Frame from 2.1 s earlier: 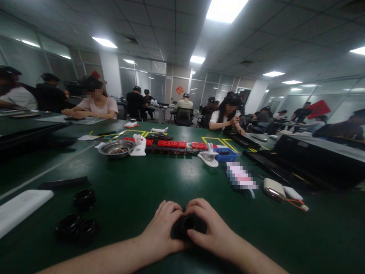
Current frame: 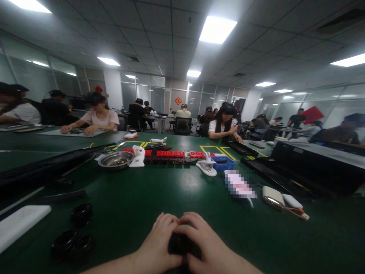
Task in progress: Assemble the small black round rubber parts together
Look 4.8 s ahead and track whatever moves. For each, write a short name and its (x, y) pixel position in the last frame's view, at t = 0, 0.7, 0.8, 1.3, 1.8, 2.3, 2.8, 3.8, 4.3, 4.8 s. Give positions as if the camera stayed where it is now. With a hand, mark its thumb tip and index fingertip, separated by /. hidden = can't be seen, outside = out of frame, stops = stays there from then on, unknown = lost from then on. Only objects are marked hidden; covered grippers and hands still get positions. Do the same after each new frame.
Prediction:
black round rubber part assembly: (181, 244) (184, 239) (182, 238) (183, 236) (183, 236) (182, 239) stops
left hand: (183, 261)/(184, 234) (186, 257)/(180, 237) (185, 255)/(181, 234) (181, 248)/(180, 231) (182, 252)/(182, 234) (182, 258)/(184, 230) stops
right hand: (189, 259)/(175, 230) (183, 254)/(185, 221) (181, 253)/(184, 228) (187, 248)/(187, 219) (185, 247)/(183, 228) (186, 246)/(179, 229) (188, 242)/(179, 227) (194, 247)/(182, 214) (192, 253)/(181, 219) (194, 253)/(181, 217)

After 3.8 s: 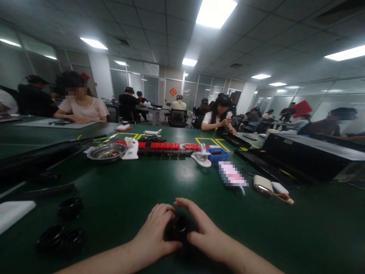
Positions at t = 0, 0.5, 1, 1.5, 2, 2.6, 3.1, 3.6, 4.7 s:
right hand: (189, 234)/(177, 203) (187, 240)/(176, 209) (189, 239)/(175, 207) (186, 240)/(173, 212) (185, 239)/(173, 214) (188, 236)/(178, 206) (187, 242)/(175, 209) (187, 238)/(176, 207) (180, 237)/(177, 209)

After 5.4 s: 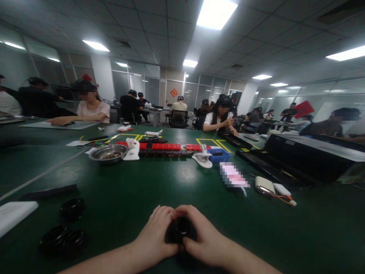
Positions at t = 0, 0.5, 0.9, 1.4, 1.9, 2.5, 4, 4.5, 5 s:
left hand: (178, 245)/(180, 222) (180, 246)/(181, 223) (178, 245)/(180, 225) (177, 245)/(180, 225) (177, 246)/(179, 226) (178, 246)/(180, 224) (184, 241)/(181, 222) (184, 245)/(180, 223) (180, 251)/(179, 225)
right hand: (188, 242)/(176, 214) (186, 240)/(176, 217) (182, 237)/(178, 215) (183, 239)/(178, 217) (182, 239)/(176, 219) (186, 238)/(174, 219) unknown

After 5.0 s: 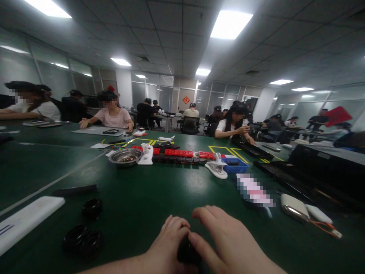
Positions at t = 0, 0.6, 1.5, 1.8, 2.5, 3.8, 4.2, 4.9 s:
left hand: (194, 273)/(193, 241) (189, 267)/(192, 244) (190, 267)/(196, 241) (192, 266)/(197, 237) (190, 266)/(193, 241) outside/(195, 241) (194, 265)/(194, 239) (188, 265)/(195, 241)
right hand: (196, 240)/(191, 232) (190, 258)/(192, 228) (194, 257)/(192, 229) (199, 263)/(188, 235) (192, 258)/(191, 235) (139, 235)/(146, 215) (190, 242)/(191, 223) (190, 258)/(193, 234)

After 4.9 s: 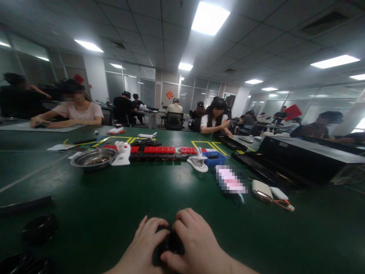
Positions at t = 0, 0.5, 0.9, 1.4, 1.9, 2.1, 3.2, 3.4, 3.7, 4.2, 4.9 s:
black round rubber part assembly: (170, 246) (169, 246) (168, 246) (169, 246) (171, 246) (168, 256) (168, 249) stops
left hand: (165, 267)/(174, 240) (167, 268)/(175, 239) (170, 270)/(174, 241) (170, 270)/(174, 241) (167, 268)/(174, 239) (165, 265)/(176, 232) (172, 272)/(174, 241) (169, 270)/(175, 238) (171, 271)/(174, 243) (171, 270)/(174, 242) (169, 270)/(176, 235)
right hand: (165, 262)/(169, 235) (167, 255)/(169, 234) (167, 258)/(172, 235) (166, 253)/(172, 236) (165, 255)/(169, 234) (172, 273)/(153, 245) (172, 252)/(167, 229) (175, 259)/(164, 243) (170, 256)/(170, 232) (167, 261)/(171, 234) (179, 262)/(158, 239)

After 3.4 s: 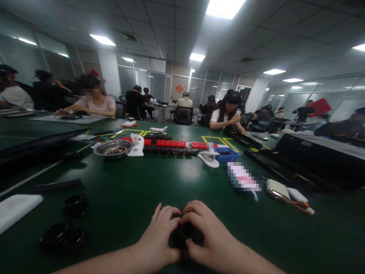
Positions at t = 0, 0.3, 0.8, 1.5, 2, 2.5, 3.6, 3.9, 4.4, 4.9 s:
right hand: (191, 244)/(180, 229) (185, 241)/(185, 220) (183, 245)/(186, 222) (194, 247)/(175, 225) (194, 247)/(176, 226) (191, 241)/(178, 222) (188, 242)/(186, 224) (192, 246)/(178, 219) (193, 243)/(182, 218) (190, 241)/(187, 220)

